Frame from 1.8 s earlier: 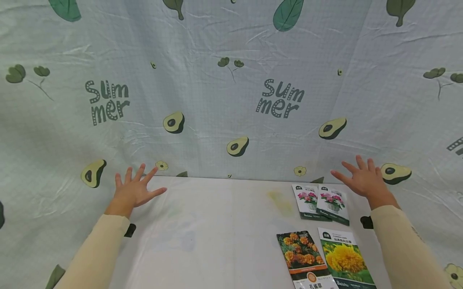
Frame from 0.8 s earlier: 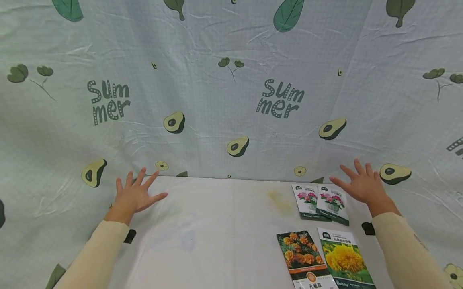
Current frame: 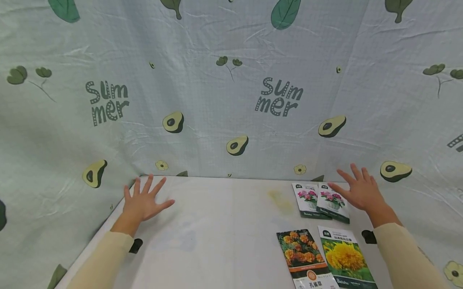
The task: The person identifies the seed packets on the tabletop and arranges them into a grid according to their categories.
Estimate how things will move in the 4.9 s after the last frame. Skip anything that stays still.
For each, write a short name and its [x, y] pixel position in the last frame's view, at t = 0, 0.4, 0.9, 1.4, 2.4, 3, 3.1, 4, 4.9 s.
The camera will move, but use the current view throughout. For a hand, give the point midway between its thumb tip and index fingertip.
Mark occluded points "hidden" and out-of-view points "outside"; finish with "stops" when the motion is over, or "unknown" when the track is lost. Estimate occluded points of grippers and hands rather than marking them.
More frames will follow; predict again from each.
right hand: [332, 179] [333, 184] [331, 193] [328, 200] [321, 213] [319, 218] [319, 219] [322, 232] [323, 242]

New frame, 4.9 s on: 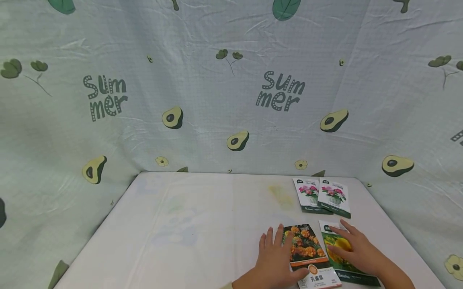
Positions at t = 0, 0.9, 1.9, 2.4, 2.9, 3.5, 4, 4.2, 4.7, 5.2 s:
orange marigold seed packet: [308, 256] [308, 256] [307, 255] [305, 256] [303, 255] [300, 255] [296, 254] [291, 253] [287, 252] [282, 252]
left hand: [299, 250] [316, 257] [319, 254] [317, 259] [315, 258] [315, 257] [310, 256] [307, 255] [302, 255] [299, 254]

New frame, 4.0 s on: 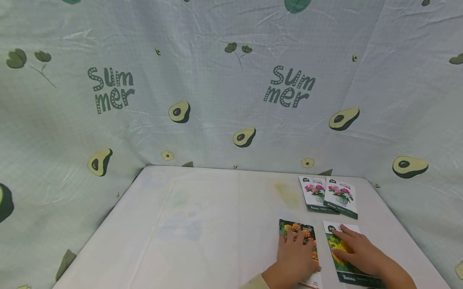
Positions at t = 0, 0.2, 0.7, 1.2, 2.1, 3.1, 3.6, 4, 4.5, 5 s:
orange marigold seed packet: [300, 253] [296, 252] [291, 251] [287, 251] [277, 250] [270, 251] [264, 251] [259, 251] [254, 251] [250, 252]
left hand: [315, 256] [312, 255] [306, 254] [303, 253] [293, 252] [287, 252] [282, 251] [277, 252] [272, 252] [267, 252]

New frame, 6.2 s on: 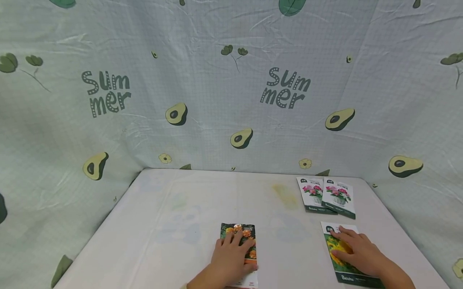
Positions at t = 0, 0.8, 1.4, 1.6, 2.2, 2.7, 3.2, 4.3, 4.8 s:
orange marigold seed packet: [238, 255] [232, 255] [229, 254] [228, 254] stops
yellow flower seed packet: [350, 254] [350, 254] [350, 254] [350, 254] [350, 254] [350, 254] [349, 254] [345, 253] [339, 254]
left hand: [255, 254] [249, 253] [247, 253] [246, 253] [243, 253] stops
right hand: [326, 242] [326, 243] [326, 243] [326, 243] [326, 243] [325, 242] [325, 243] [321, 244] [316, 243]

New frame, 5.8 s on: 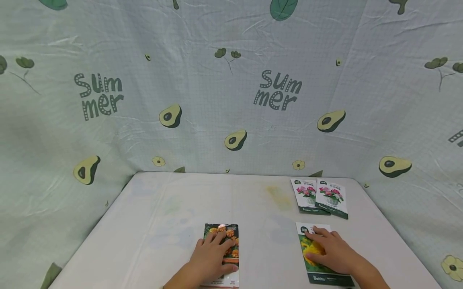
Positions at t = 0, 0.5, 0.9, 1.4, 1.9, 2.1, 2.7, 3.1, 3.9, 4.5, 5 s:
yellow flower seed packet: [323, 254] [319, 253] [316, 253] [312, 252] [307, 251] [305, 251] [301, 250] [297, 249] [292, 249] [288, 249] [285, 251]
right hand: [300, 245] [297, 244] [294, 244] [290, 244] [285, 244] [284, 243] [279, 243] [276, 243] [272, 242] [269, 242] [265, 244]

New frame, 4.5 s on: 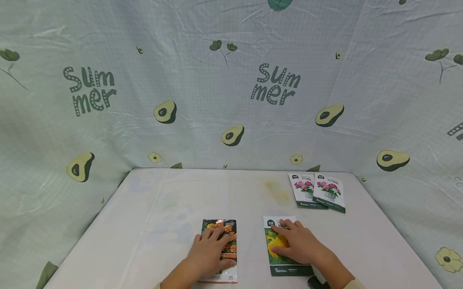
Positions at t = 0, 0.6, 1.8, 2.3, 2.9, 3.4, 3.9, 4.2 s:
yellow flower seed packet: [287, 245] [283, 247] [276, 247] [273, 247] stops
right hand: [267, 238] [263, 240] [255, 243] [251, 243] stops

